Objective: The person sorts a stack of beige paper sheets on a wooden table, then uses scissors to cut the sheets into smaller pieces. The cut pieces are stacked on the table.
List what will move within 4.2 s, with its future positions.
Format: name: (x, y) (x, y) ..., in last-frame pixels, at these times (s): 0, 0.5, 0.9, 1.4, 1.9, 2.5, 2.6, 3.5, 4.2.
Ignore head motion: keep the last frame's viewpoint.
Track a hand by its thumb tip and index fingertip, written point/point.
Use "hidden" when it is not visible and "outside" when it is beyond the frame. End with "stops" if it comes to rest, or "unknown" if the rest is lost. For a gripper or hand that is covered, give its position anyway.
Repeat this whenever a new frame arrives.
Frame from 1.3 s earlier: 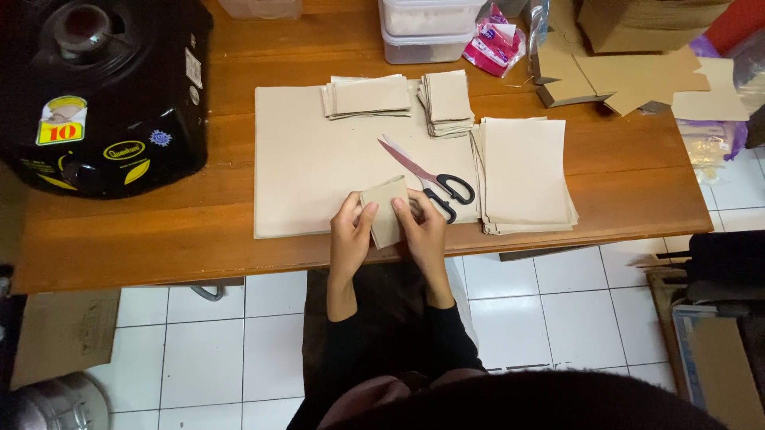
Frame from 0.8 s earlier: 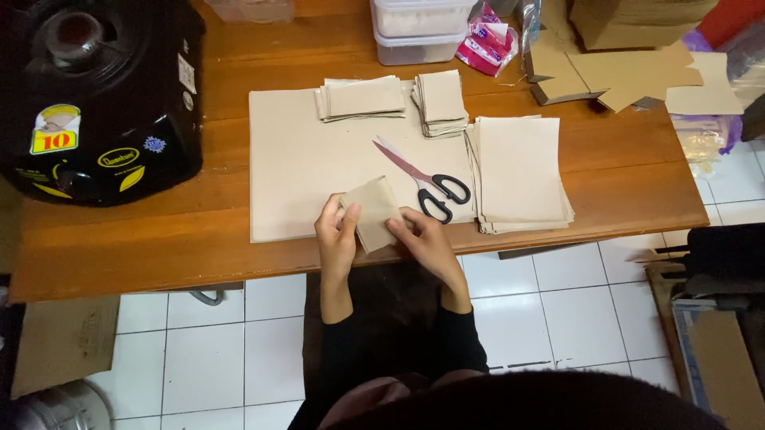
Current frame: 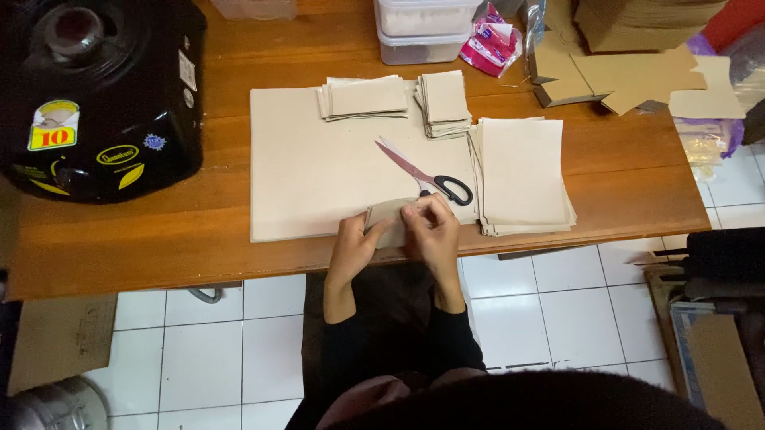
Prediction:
black-handled scissors: (430, 182) (430, 185) (429, 185) (420, 261) (415, 267) (413, 252) (413, 252) (394, 235) (397, 230)
folded beige paper bundle: (388, 222) (354, 204) (344, 200) (350, 179) (350, 181) (364, 195) (363, 192) (353, 182) (358, 184)
left hand: (392, 212)/(395, 217) (354, 199)/(355, 192) (340, 192)/(345, 183) (339, 169)/(351, 161) (340, 172)/(353, 165) (362, 188)/(369, 179) (359, 192)/(366, 184) (361, 185)/(356, 175) (362, 183)/(366, 168)
right hand: (402, 208)/(410, 213) (431, 213)/(457, 191) (438, 217)/(454, 201) (427, 292)/(410, 284) (426, 296)/(410, 295) (434, 274)/(401, 280) (432, 270)/(406, 284) (401, 248)/(391, 266) (399, 243)/(398, 257)

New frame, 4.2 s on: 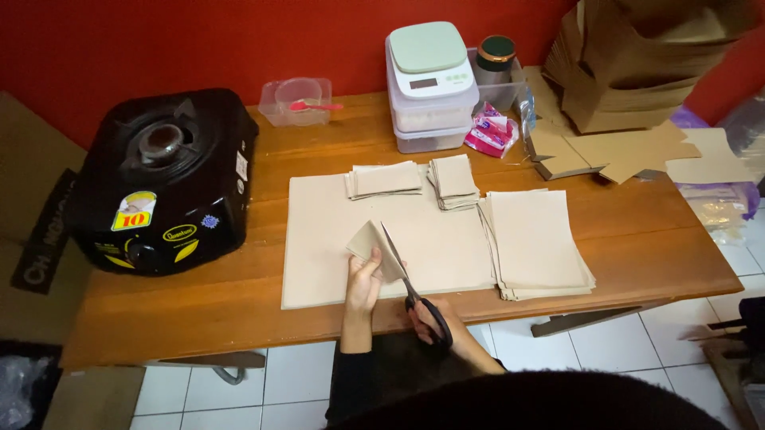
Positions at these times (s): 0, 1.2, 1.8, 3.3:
black-handled scissors: (411, 290) (415, 274) (410, 267) (435, 247)
folded beige paper bundle: (375, 250) (386, 259) (386, 256) (385, 200)
left hand: (379, 248)/(382, 236) (387, 263)/(387, 254) (391, 252)/(391, 251) (377, 200)/(373, 195)
right hand: (413, 303)/(414, 319) (414, 283)/(422, 311) (405, 278)/(410, 307) (420, 215)/(419, 195)

